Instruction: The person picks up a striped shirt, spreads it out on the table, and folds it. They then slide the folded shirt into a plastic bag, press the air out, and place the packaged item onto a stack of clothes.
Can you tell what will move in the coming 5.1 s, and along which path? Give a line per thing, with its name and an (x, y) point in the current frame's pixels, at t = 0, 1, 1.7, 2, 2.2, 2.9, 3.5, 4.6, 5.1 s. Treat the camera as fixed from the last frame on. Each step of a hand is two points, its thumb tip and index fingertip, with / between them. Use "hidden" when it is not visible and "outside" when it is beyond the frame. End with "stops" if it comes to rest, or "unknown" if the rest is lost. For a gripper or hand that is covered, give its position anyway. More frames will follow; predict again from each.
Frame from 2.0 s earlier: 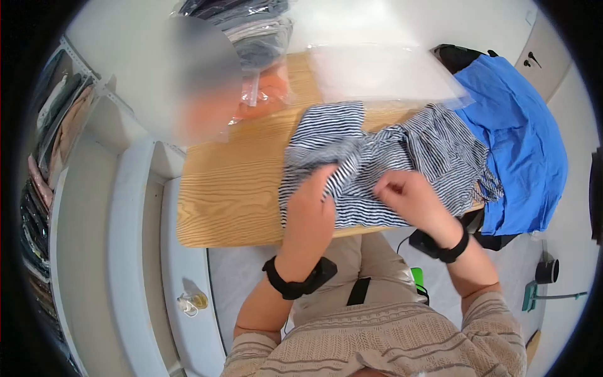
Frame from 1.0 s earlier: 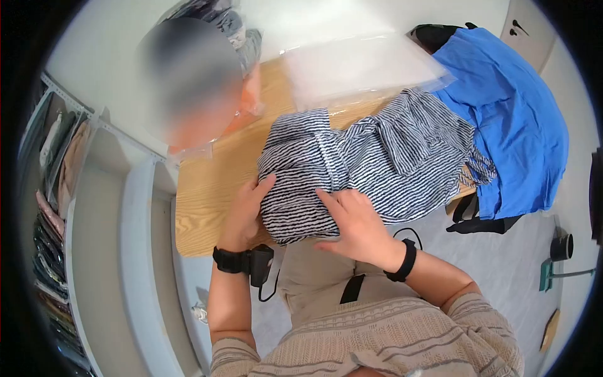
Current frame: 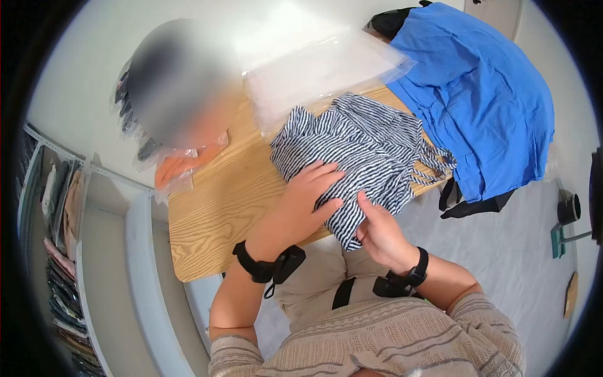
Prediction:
navy and white striped shirt: (356, 160) (337, 177) (352, 157) (348, 161) (350, 162) (349, 181) (362, 178) (326, 173) (353, 146)
left hand: (338, 203)/(343, 176) (293, 223)/(280, 192) (358, 170)/(356, 132) (361, 197)/(360, 168) (367, 196)/(365, 170) (340, 184)/(339, 152) (305, 214)/(306, 169) (287, 180)/(276, 164) (345, 186)/(324, 149)
right hand: (362, 191)/(353, 209) (349, 185)/(344, 167) (364, 159)/(342, 167) (383, 170)/(370, 171) (425, 151)/(417, 141) (387, 224)/(378, 191) (396, 170)/(388, 154) (357, 163)/(350, 160) (352, 173)/(360, 147)

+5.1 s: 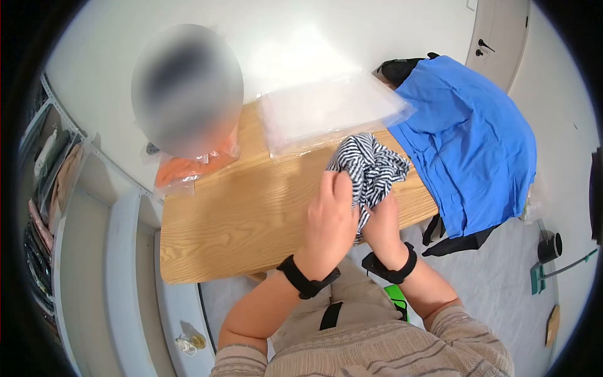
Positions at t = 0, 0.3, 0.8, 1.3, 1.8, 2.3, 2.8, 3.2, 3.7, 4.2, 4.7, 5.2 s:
navy and white striped shirt: (366, 173) (341, 193) (344, 195) (324, 199) (307, 198) (305, 201) (308, 207) (313, 197) (412, 185) (425, 186) (446, 199) (485, 215)
clear plastic bag: (330, 112) (330, 112) (330, 112) (330, 112) (330, 112) (330, 112) (330, 112) (330, 112) (330, 112) (332, 119) (327, 162) (346, 200)
left hand: (356, 206)/(344, 172) (295, 181)/(289, 166) (355, 235)/(356, 205) (361, 243)/(362, 208) (353, 238)/(348, 221) (310, 242)/(313, 222) (333, 250)/(316, 215) (312, 223)/(299, 209) (333, 196)/(327, 174) (289, 169)/(284, 160) (300, 200)/(294, 185) (323, 258)/(324, 229)
right hand: (360, 197)/(370, 176) (382, 197)/(374, 178) (382, 196)/(379, 180) (359, 189)/(357, 176) (296, 226)/(298, 200) (308, 264)/(304, 236) (364, 246)/(349, 206) (344, 229)/(352, 195) (427, 198)/(408, 184) (406, 219)/(427, 190) (442, 213)/(432, 197) (485, 225)/(473, 206)

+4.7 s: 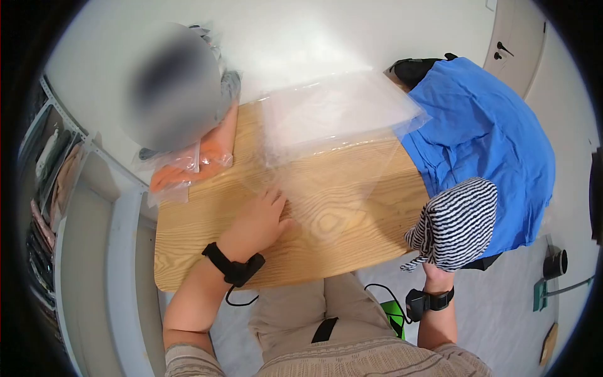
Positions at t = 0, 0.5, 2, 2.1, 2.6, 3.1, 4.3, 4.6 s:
navy and white striped shirt: (456, 224) (495, 249) (377, 293) (372, 290) (373, 237) (346, 215) (339, 225) (328, 203)
clear plastic bag: (330, 172) (346, 218) (351, 202) (352, 200) (350, 202) (342, 198) (342, 212) (334, 202)
left hand: (292, 220)/(288, 202) (313, 285)/(316, 255) (316, 266)/(331, 234) (315, 268)/(333, 236) (344, 278)/(366, 250) (354, 286)/(369, 257) (364, 291)/(367, 270) (362, 283)/(365, 260)
right hand: (449, 240)/(440, 220) (494, 259)/(484, 238) (399, 290)/(390, 267) (393, 287)/(383, 265) (377, 228)/(373, 215) (357, 193)/(380, 183) (378, 240)/(370, 242) (347, 203)/(341, 212)

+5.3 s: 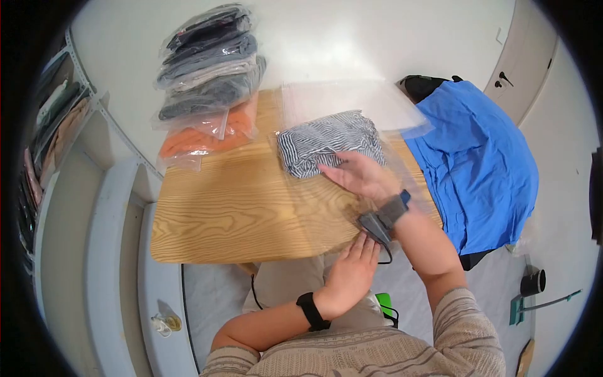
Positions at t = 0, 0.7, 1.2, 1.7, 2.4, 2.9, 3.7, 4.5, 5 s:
navy and white striped shirt: (329, 143) (338, 157) (337, 167) (339, 167) (343, 193) (340, 186) (333, 181) stops
clear plastic bag: (344, 181) (339, 204) (340, 213) (341, 208) (345, 193) (343, 187) (334, 181) stops
left hand: (367, 266)/(373, 244) (278, 207)/(272, 197) (269, 226)/(264, 201) (277, 228)/(289, 212) (277, 204)/(282, 225) (278, 208)/(279, 218) (328, 210)/(329, 173) (326, 209)/(325, 179) (323, 200)/(323, 165)
right hand: (340, 153)/(329, 157) (404, 189)/(403, 186) (416, 216)/(415, 198) (401, 222)/(396, 211) (411, 204)/(405, 222) (393, 204)/(396, 188) (349, 201)/(341, 172) (345, 200)/(336, 178) (355, 194)/(342, 170)

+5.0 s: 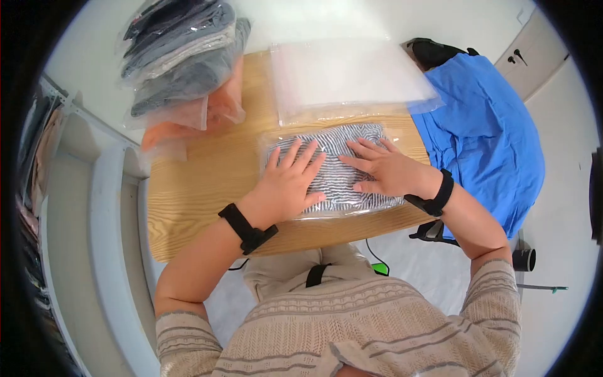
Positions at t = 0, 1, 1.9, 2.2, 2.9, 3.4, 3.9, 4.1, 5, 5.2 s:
navy and white striped shirt: (333, 170) (334, 170) (333, 169) (328, 170) (329, 164) (330, 162) (328, 164) (331, 164) (350, 193) (343, 203)
clear plastic bag: (333, 170) (334, 171) (333, 170) (328, 171) (329, 164) (330, 162) (328, 165) (331, 165) (350, 189) (344, 197)
left hand: (323, 197)/(322, 156) (315, 189)/(323, 153) (317, 188)/(324, 153) (315, 183)/(324, 150) (313, 212)/(324, 175) (312, 198)/(323, 163) (309, 200)/(323, 160) (307, 197)/(323, 154) (260, 204)/(270, 198) (252, 204)/(260, 194)
right hand: (356, 189)/(343, 159) (367, 179)/(353, 151) (365, 178)/(350, 149) (362, 212)/(348, 182) (365, 209)/(348, 180) (370, 178)/(353, 151) (366, 182)/(348, 154) (371, 178)/(353, 149) (420, 211)/(412, 172) (401, 197)/(394, 174)

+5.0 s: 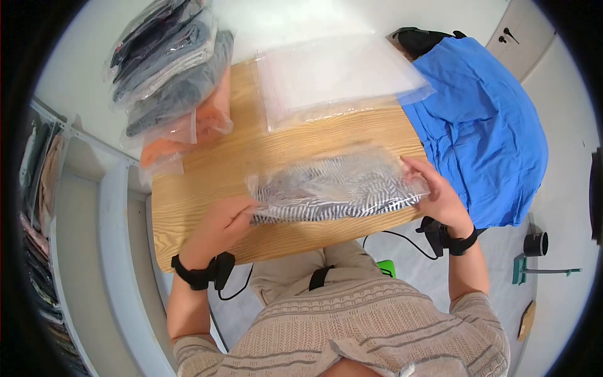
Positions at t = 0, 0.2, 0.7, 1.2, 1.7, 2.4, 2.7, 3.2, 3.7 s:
navy and white striped shirt: (337, 191) (331, 202) (316, 179) (314, 170) (311, 169) (307, 161) outside (150, 1) outside
clear plastic bag: (337, 188) (331, 197) (314, 177) (314, 171) (311, 170) (307, 161) outside (150, 1) outside
left hand: (248, 210)/(259, 203) (240, 211)/(248, 200) (250, 202)/(241, 169) (253, 189)/(252, 195) (254, 192)/(253, 197) (250, 183)/(252, 153) (90, 70)/(97, 42) (129, 16)/(135, 14) (96, 55)/(113, 49)
right hand: (414, 204)/(400, 164) (392, 192)/(381, 168) (374, 172)/(371, 164) (377, 170)/(368, 163) (373, 179)/(368, 166) (392, 191)/(386, 180) (407, 186)/(402, 178) (401, 195)/(396, 185) (400, 195)/(396, 188)

